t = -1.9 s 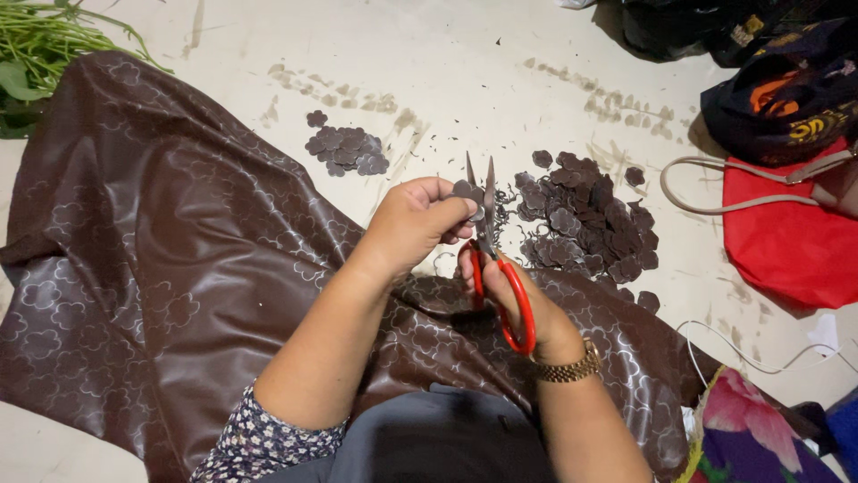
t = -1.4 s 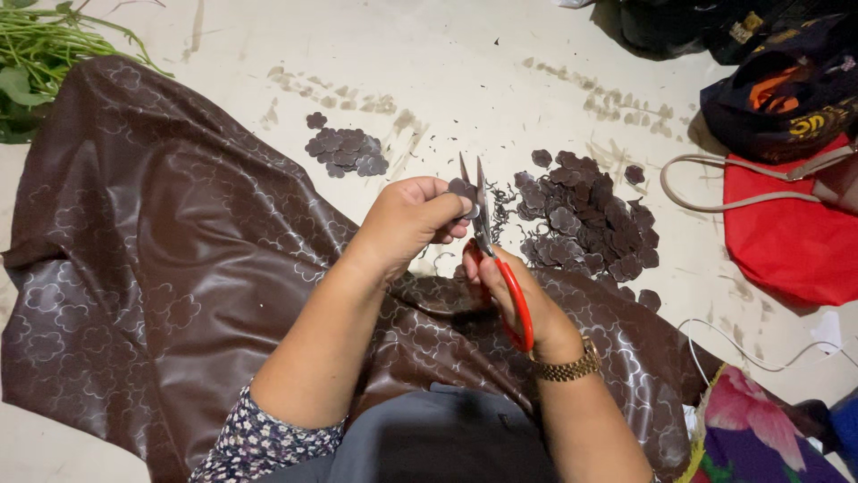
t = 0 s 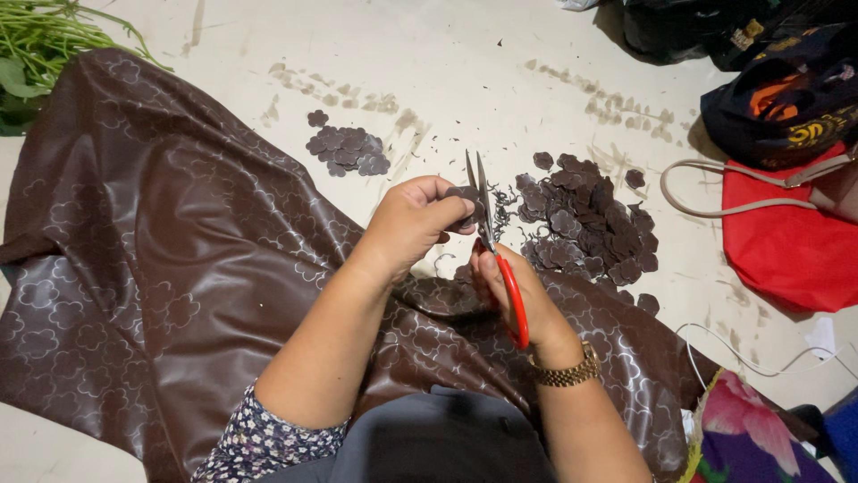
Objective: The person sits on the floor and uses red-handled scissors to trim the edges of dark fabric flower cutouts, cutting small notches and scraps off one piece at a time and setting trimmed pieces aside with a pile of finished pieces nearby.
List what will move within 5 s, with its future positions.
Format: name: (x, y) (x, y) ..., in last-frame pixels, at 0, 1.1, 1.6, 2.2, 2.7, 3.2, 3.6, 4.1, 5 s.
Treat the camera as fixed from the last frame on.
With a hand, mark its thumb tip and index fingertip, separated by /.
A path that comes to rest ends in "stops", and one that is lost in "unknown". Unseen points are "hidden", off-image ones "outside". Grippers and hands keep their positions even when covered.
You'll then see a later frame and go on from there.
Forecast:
dark brown flower cutout: (465, 205) (455, 190) (455, 197) (451, 185) (448, 178) (447, 176) (454, 181) stops
left hand: (467, 205)/(467, 209) (456, 196)/(459, 199) (459, 197)/(459, 208) (455, 192)/(456, 184) (447, 189)/(449, 169) (451, 189)/(440, 158) (462, 192)/(449, 163) (463, 192)/(452, 165) (454, 196)/(443, 162)
right hand: (485, 252)/(473, 275) (477, 248)/(476, 267) (464, 262)/(464, 275) (459, 261)/(468, 275) (454, 271)/(458, 263) (473, 264)/(452, 262) (483, 260)/(457, 264) (487, 256)/(461, 271) (480, 260)/(470, 282)

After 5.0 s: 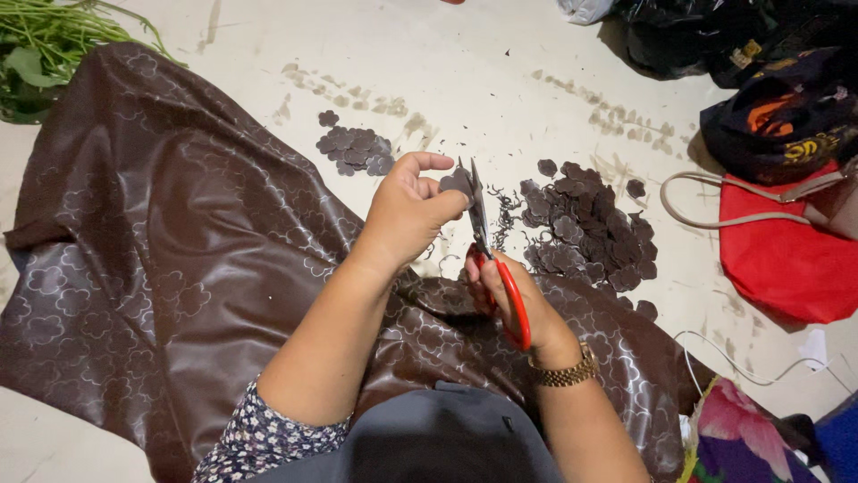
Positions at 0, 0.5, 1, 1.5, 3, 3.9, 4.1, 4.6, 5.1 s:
dark brown flower cutout: (457, 185) (456, 188) (458, 193) (460, 194) (466, 200) (469, 203) (477, 208) (476, 208) (483, 215)
left hand: (460, 198)/(451, 165) (459, 200)/(448, 166) (463, 206)/(449, 169) (462, 204)/(451, 170) (468, 213)/(455, 176) (470, 210)/(464, 203) (477, 215)/(474, 211) (478, 212)/(479, 211) (484, 214)/(484, 220)
right hand: (485, 262)/(474, 283) (480, 265)/(471, 284) (486, 264)/(473, 284) (484, 265)/(473, 284) (488, 278)/(468, 282) (493, 278)/(464, 283) (496, 274)/(462, 272) (500, 272)/(465, 275) (506, 269)/(464, 268)

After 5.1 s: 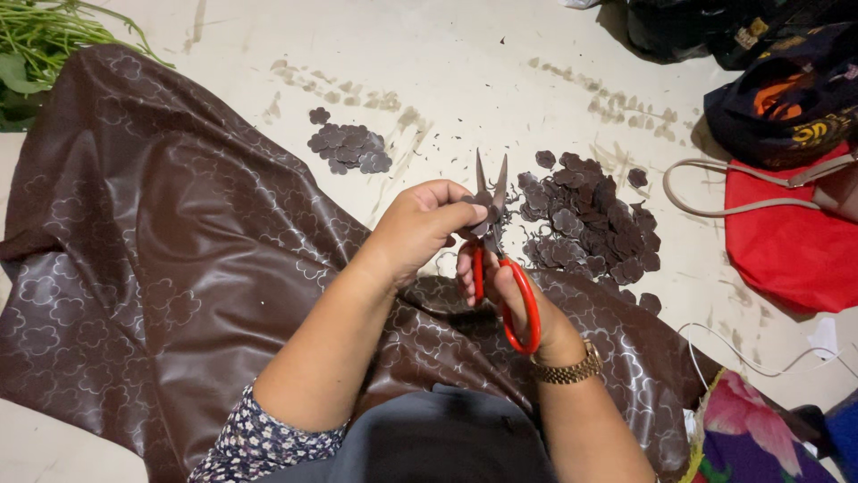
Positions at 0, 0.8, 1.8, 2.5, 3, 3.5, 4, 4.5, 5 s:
red-handled scissors: (495, 251) (495, 246) (490, 247) (481, 251) (482, 255) (482, 260) (479, 261) (482, 262) (510, 238)
dark brown flower cutout: (479, 211) (478, 207) (469, 208) (462, 213) (452, 226) (446, 230) (440, 229) (439, 230) (438, 220)
left hand: (480, 210)/(480, 216) (482, 204)/(478, 206) (471, 197)/(473, 201) (462, 198)/(466, 201) (458, 206)/(458, 215) (451, 211)/(451, 219) (447, 212)/(448, 218) (446, 211)/(446, 217) (440, 204)/(458, 203)
right hand: (503, 266)/(462, 265) (493, 255)/(471, 268) (483, 254)/(471, 273) (477, 259)/(464, 280) (479, 273)/(467, 285) (476, 279)/(469, 287) (473, 281)/(467, 289) (474, 274)/(476, 296) (479, 254)/(497, 267)

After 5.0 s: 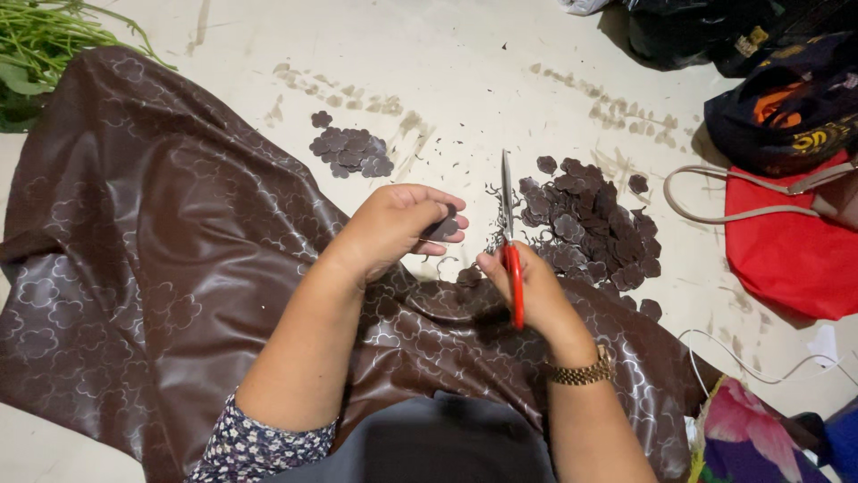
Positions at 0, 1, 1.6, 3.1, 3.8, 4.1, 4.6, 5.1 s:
red-handled scissors: (511, 243) (567, 245) (658, 257) (600, 218) (637, 188) (626, 198) (651, 214) (634, 213)
dark brown flower cutout: (440, 224) (400, 227) hidden hidden hidden hidden hidden hidden
dark brown flower cutout: hidden hidden hidden (511, 220) (516, 196) (523, 209) (534, 225) (524, 228)
left hand: (442, 208)/(460, 208) (402, 208)/(407, 212) (432, 230)/(413, 191) (492, 222)/(495, 219) (501, 192)/(509, 185) (509, 220)/(508, 209) (511, 224)/(495, 234) (495, 238)/(410, 116)
right hand: (480, 259)/(497, 271) (535, 258)/(544, 269) (634, 248)/(628, 265) (566, 225)/(562, 233) (576, 216)/(588, 208) (555, 217)/(577, 211) (564, 233)/(588, 228) (556, 234)/(579, 229)

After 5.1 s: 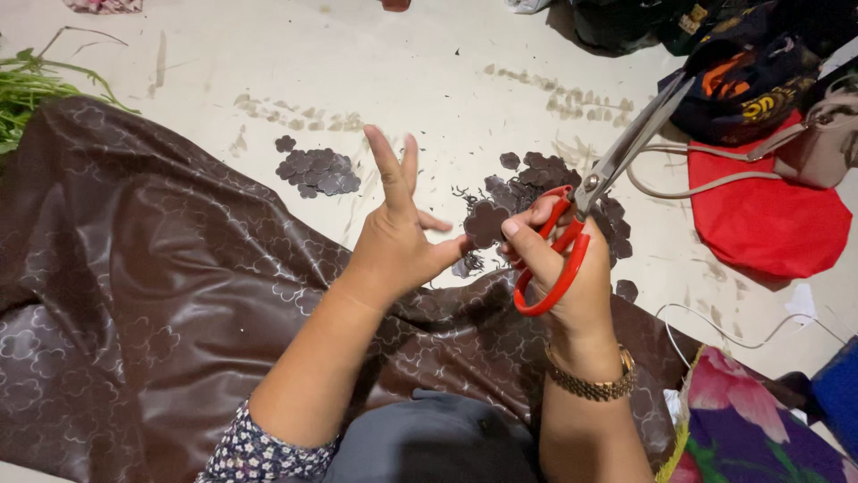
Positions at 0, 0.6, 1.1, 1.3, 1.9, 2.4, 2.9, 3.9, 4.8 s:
red-handled scissors: (586, 197) (567, 203) (576, 203) (534, 220) (559, 207) (528, 213) (478, 222) (479, 246) (480, 247)
dark brown flower cutout: (485, 224) (482, 222) (481, 218) (486, 208) (478, 216) (459, 196) (443, 179) stops
left hand: (462, 237)/(363, 131) (463, 221)/(466, 211) (448, 220)/(459, 208) (484, 225)/(486, 207) (457, 208)/(473, 207) (438, 193)/(448, 187) (437, 186)/(434, 186) (444, 190)/(434, 196) (450, 190)/(434, 192)
right hand: (516, 226)/(537, 219) (503, 229)/(522, 219) (507, 226)/(528, 221) (495, 230)/(517, 226) (498, 224)/(522, 222) (485, 231)/(498, 234) (468, 259)/(470, 238) (480, 259)/(460, 277) (479, 258)/(460, 277)

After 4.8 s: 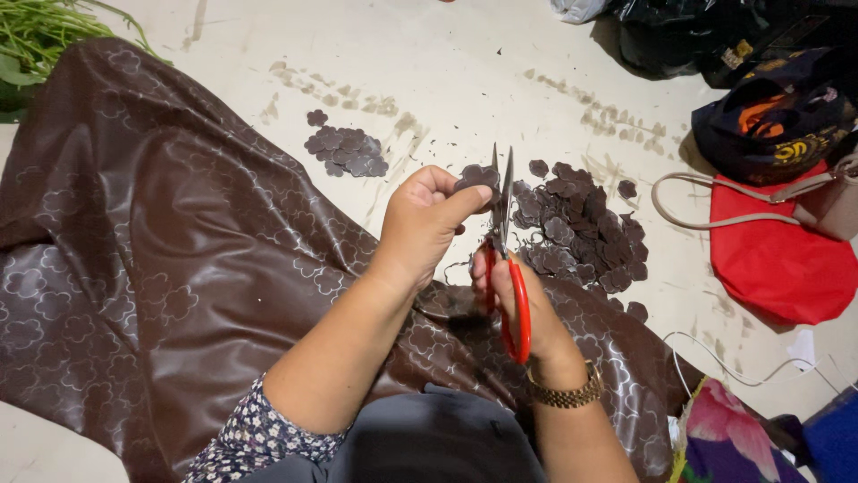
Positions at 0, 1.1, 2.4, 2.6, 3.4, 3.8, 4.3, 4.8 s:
red-handled scissors: (503, 251) (493, 256) (492, 267) stops
dark brown flower cutout: (477, 184) (474, 184) (470, 201) (470, 203) (475, 202) (481, 211) stops
left hand: (483, 190)/(465, 189) (475, 189)/(469, 184) (476, 211)/(461, 182) (476, 210)/(460, 183) (479, 212)/(465, 186) (484, 216)/(476, 210) (486, 221)/(483, 222) (483, 216)/(484, 214)
right hand: (502, 262)/(477, 278) (481, 269)/(468, 276) (492, 284)/(473, 295) (490, 281)/(474, 295) (489, 275)/(475, 289) (495, 286)/(464, 286) (501, 285)/(465, 282) (499, 283)/(465, 265)

